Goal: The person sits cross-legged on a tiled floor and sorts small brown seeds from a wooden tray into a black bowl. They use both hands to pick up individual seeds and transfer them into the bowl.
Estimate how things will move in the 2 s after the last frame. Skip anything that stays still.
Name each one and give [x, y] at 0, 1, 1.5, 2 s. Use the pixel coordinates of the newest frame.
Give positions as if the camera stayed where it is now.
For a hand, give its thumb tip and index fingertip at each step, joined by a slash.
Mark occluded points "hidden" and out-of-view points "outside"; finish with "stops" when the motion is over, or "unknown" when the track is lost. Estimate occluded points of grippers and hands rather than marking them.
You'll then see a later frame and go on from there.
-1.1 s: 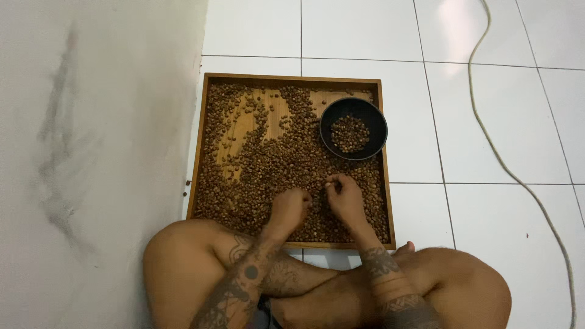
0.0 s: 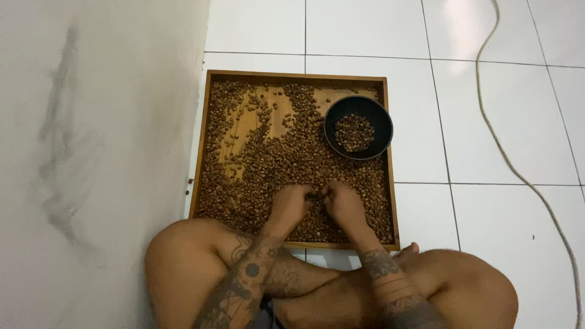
small brown seed: [324, 192] [321, 185] [339, 187] [331, 198]
left hand: [307, 200]/[312, 192] [309, 199]/[310, 189] [310, 200]/[308, 204] [310, 204]/[309, 205]
right hand: [327, 196]/[325, 194] [327, 186]/[322, 189] [348, 190]/[340, 186] [331, 202]/[330, 199]

